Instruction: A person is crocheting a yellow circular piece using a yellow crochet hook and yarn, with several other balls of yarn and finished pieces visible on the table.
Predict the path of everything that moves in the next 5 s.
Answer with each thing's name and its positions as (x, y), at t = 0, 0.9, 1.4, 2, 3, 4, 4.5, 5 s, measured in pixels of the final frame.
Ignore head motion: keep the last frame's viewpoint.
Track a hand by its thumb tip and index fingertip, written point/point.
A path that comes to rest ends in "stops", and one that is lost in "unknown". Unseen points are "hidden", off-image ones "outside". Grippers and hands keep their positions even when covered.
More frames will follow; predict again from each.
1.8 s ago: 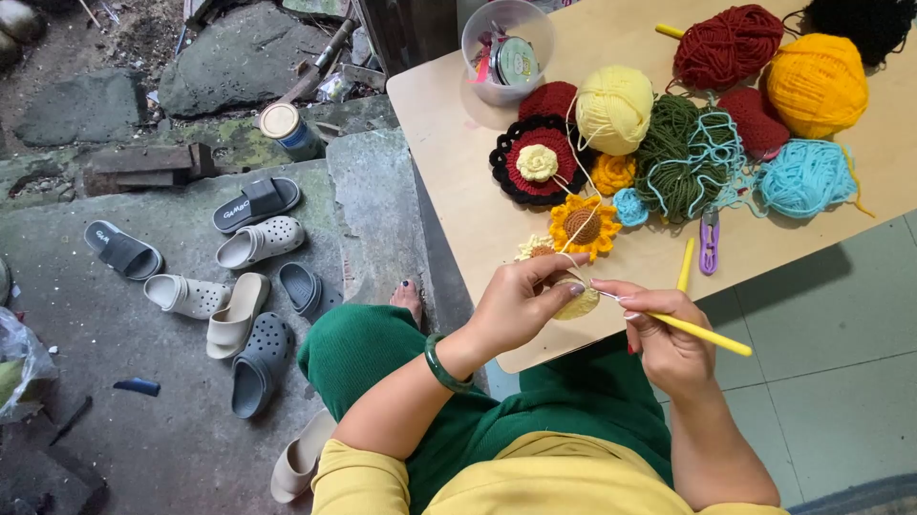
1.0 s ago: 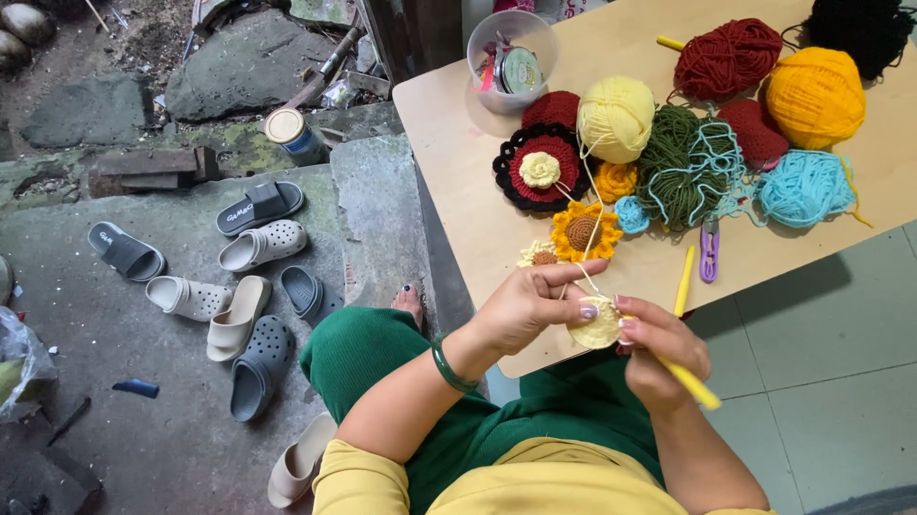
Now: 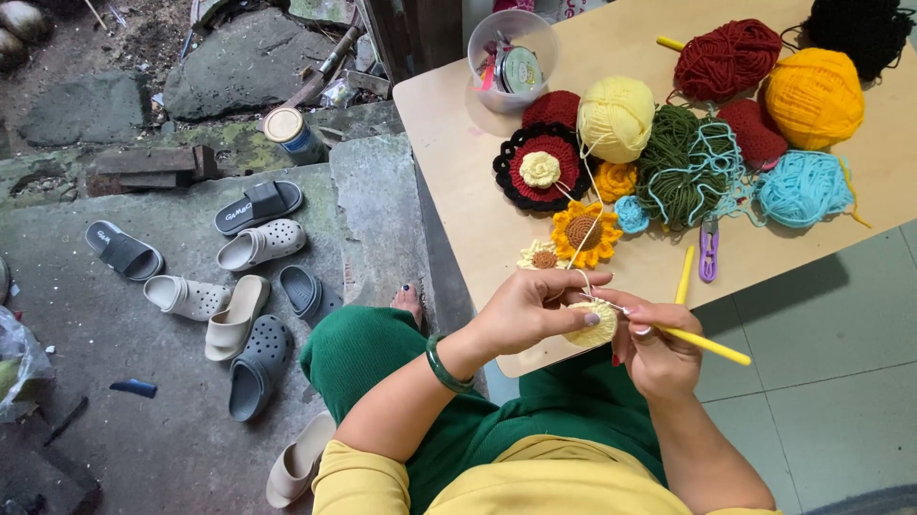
yellow crochet hook: (685, 336) (691, 334) (698, 328) (696, 344) (633, 361) (684, 311) (684, 335) (695, 303)
pale yellow crocheted circle: (590, 323) (578, 321) (575, 327) (571, 327) (584, 314) (572, 313) (600, 317) (586, 320)
left hand: (599, 321)/(609, 276) (589, 318)/(601, 268) (586, 325)/(605, 276) (583, 326)/(603, 277) (601, 308)/(603, 255) (593, 312)/(602, 273) (603, 307)/(611, 286) (591, 303)/(603, 292)
right hand: (643, 325)/(632, 322) (652, 323)/(653, 324) (661, 320)/(655, 322) (657, 329)/(649, 337) (610, 324)/(593, 329) (662, 313)/(651, 302) (648, 317)/(644, 321) (668, 307)/(654, 310)

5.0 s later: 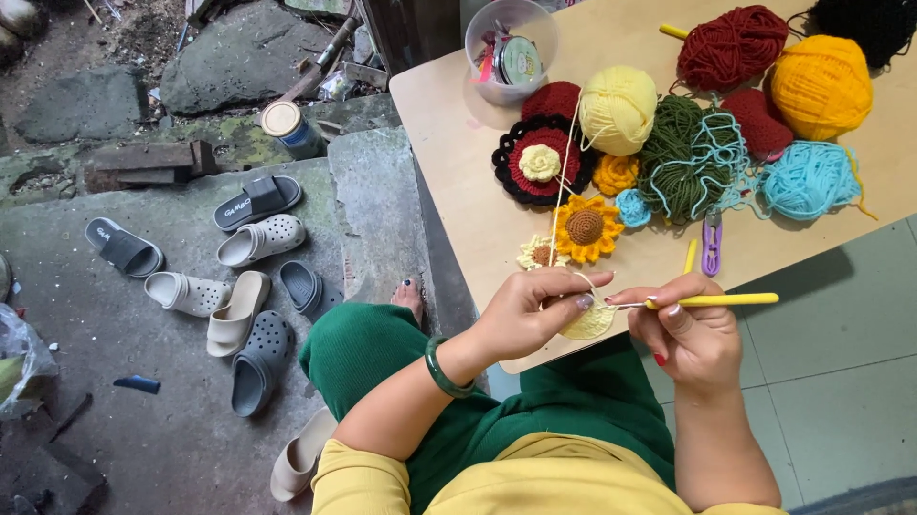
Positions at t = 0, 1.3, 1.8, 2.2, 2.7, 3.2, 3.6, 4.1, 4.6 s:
yellow crochet hook: (699, 300) (702, 308) (682, 338) (683, 340) (705, 335) (694, 319) (636, 363) (696, 327) (681, 298)
left hand: (592, 300)/(604, 289) (584, 301)/(597, 280) (602, 311)/(608, 281) (605, 315)/(613, 273) (591, 311)/(602, 267) (596, 314)/(607, 275) (610, 312)/(610, 282) (596, 307)/(606, 276) (596, 310)/(607, 282)
right hand: (671, 304)/(656, 307) (673, 305)/(653, 306) (640, 322)/(628, 322) (620, 318)/(628, 321) (670, 319)/(660, 329) (661, 315)/(650, 310) (615, 327)/(599, 333) (662, 314)/(653, 320) (668, 301)/(656, 294)

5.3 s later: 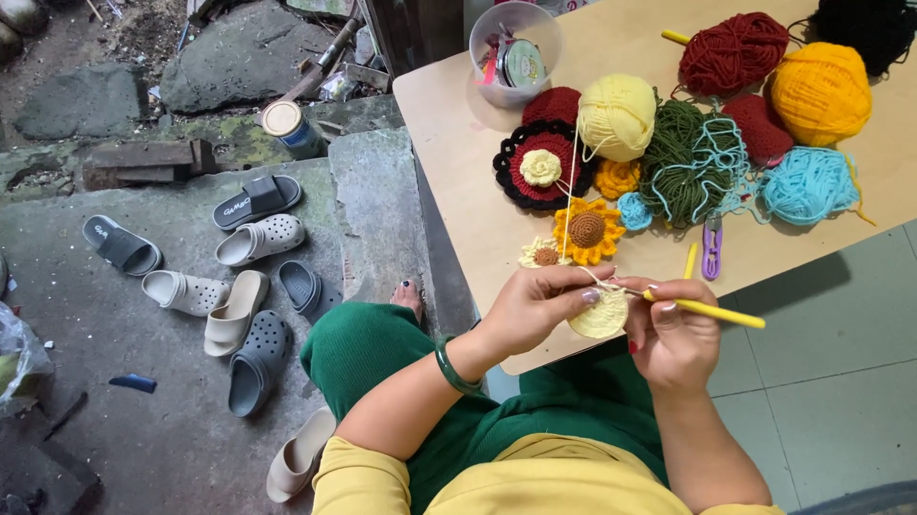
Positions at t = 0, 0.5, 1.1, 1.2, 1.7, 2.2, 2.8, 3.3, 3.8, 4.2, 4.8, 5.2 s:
yellow crochet hook: (693, 306) (704, 310) (704, 320) (704, 308) (706, 306) (676, 345) (682, 347) (690, 309) (712, 322) (740, 372) (772, 350) (795, 335)
pale yellow crocheted circle: (599, 312) (592, 318) (592, 317) (594, 318) (592, 326) (589, 299) (586, 313) (589, 303) (610, 307) (648, 447) (661, 390) (670, 353)
pale yellow yarn ball: (616, 117) (616, 117) (616, 117) (616, 117) (616, 117) (616, 117) (616, 117) (616, 117) (616, 117) (598, 140) (587, 148) (582, 150)
left hand: (600, 299)/(608, 282) (594, 299)/(605, 291) (595, 299)/(608, 290) (598, 301)/(610, 290) (598, 313)/(610, 297) (594, 299)/(602, 278) (587, 308)/(606, 275) (604, 308)/(609, 283) (603, 323)/(619, 266) (576, 260)/(597, 223) (597, 223)/(605, 185) (620, 257)/(628, 250)
right hand: (669, 303)/(654, 297) (669, 304)/(651, 307) (661, 311)/(645, 312) (672, 304)/(655, 305) (677, 306)/(661, 307) (626, 314)/(616, 317) (635, 316)/(618, 321) (667, 306)/(657, 302) (685, 317)/(675, 316) (719, 391)/(708, 405) outside (754, 332)/(742, 332)

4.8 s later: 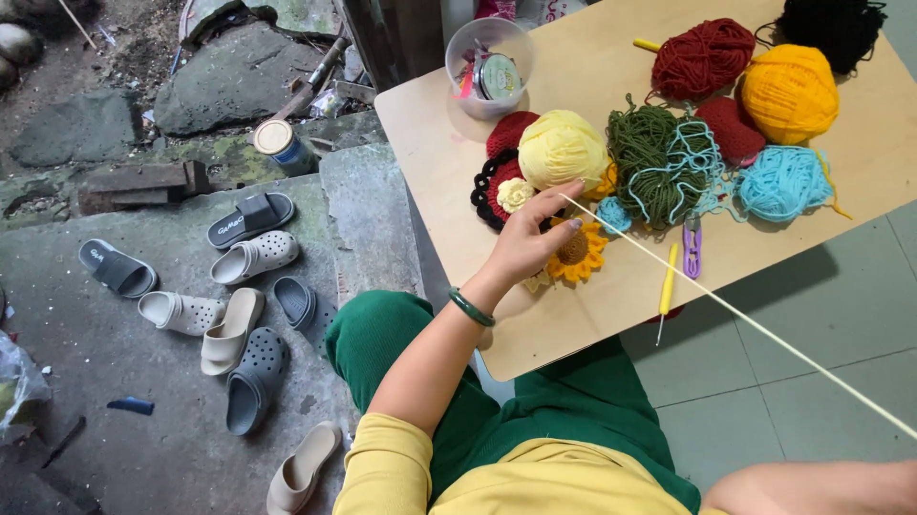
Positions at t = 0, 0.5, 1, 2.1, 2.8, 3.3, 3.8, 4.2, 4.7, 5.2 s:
yellow crochet hook: (748, 341) (772, 325) (673, 289) (655, 325) (680, 323) (683, 325) (645, 356) (661, 344) (678, 339) (680, 326)
pale yellow crocheted circle: (644, 386) (653, 349) (591, 331) (572, 310) (561, 317) (558, 322) (572, 319) (567, 320) (553, 323) (549, 323)
left hand: (577, 225)/(582, 187) (598, 257)/(604, 249) (563, 308)/(576, 306) (581, 302)/(572, 240) (573, 310)/(574, 252) (572, 314)/(580, 260) (589, 316)/(589, 256) (583, 313)/(581, 253) (574, 321)/(588, 261) (570, 322)/(589, 267)
right hand: outside (733, 324)/(722, 325) (660, 294)/(642, 294) (613, 314)/(610, 310) (642, 318)/(640, 321) (648, 316)/(641, 323) (610, 327)/(600, 328) (610, 328)/(615, 331) (641, 326)/(634, 333) (648, 321)/(639, 322)

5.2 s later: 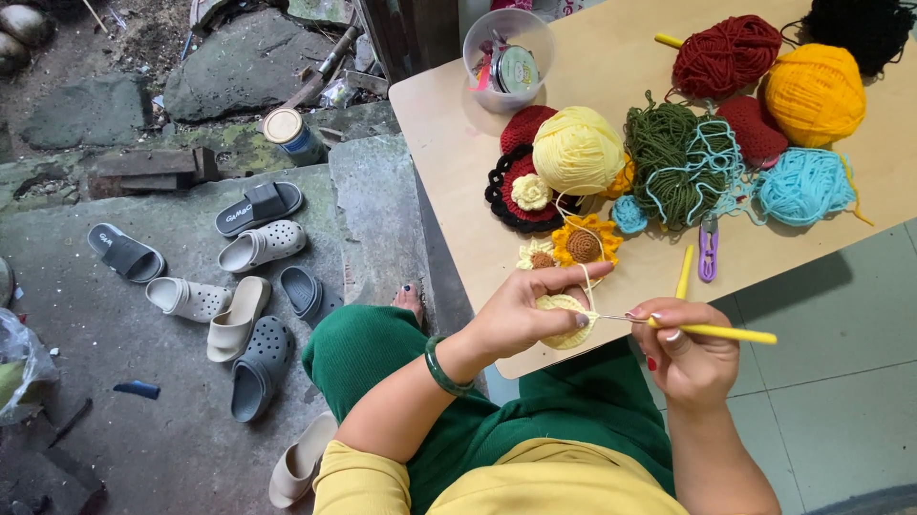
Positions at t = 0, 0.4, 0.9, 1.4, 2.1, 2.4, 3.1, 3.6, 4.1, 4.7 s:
yellow crochet hook: (699, 329) (652, 357) (697, 305) (710, 312) (666, 363) (709, 331) (640, 364) (694, 343) (708, 342) (704, 328)
pale yellow crocheted circle: (565, 322) (580, 310) (596, 319) (585, 324) (602, 322) (589, 313) (600, 313) (580, 311) stops
left hand: (587, 322)/(608, 266) (601, 306)/(604, 256) (598, 304)/(610, 266) (594, 311)/(614, 278) (603, 318)/(614, 269) (591, 306)/(605, 274) (615, 315)/(615, 271) (600, 306)/(606, 252) (603, 322)/(614, 266) (600, 320)/(613, 268)
right hand: (665, 323)/(657, 324) (618, 323)/(605, 325) (676, 306)/(660, 299) (678, 315)/(664, 315) (630, 325)/(621, 329) (677, 324)/(657, 322) (624, 325)/(610, 332) (655, 324)/(653, 327) (668, 326)/(666, 330) (675, 324)/(664, 318)

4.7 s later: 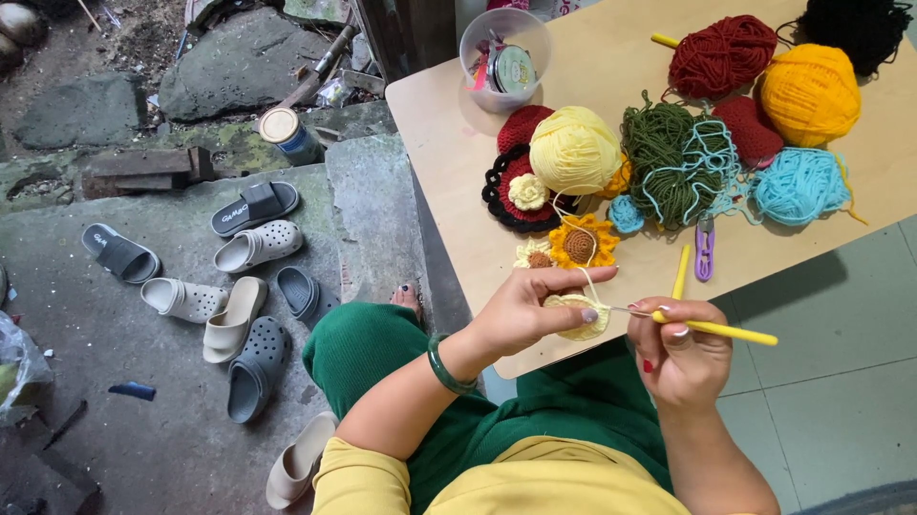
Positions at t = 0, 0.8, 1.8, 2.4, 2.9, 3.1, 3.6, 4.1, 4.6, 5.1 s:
yellow crochet hook: (702, 326) (698, 342) (688, 329) (691, 329) (698, 304) (703, 310) (687, 350) (682, 368) (703, 316) (646, 374)
pale yellow crocheted circle: (580, 316) (573, 309) (585, 319) (607, 317) (595, 323) (587, 323) (583, 305) (599, 330) (591, 310) (600, 319)
left hand: (598, 318)/(612, 266) (600, 310)/(602, 260) (602, 322)/(609, 274) (608, 310)/(615, 269) (600, 310)/(610, 284) (593, 309)/(605, 284) (589, 297)/(593, 274) (600, 321)/(612, 274) (601, 315)/(608, 283) (615, 323)/(617, 284)
right hand: (673, 322)/(662, 317) (657, 326)/(655, 328) (654, 324)/(647, 318) (653, 321)/(652, 319) (673, 305)/(661, 307) (674, 309)/(660, 316) (643, 325)/(629, 328) (635, 333)/(626, 342) (681, 316)/(665, 310) (625, 334)/(613, 339)

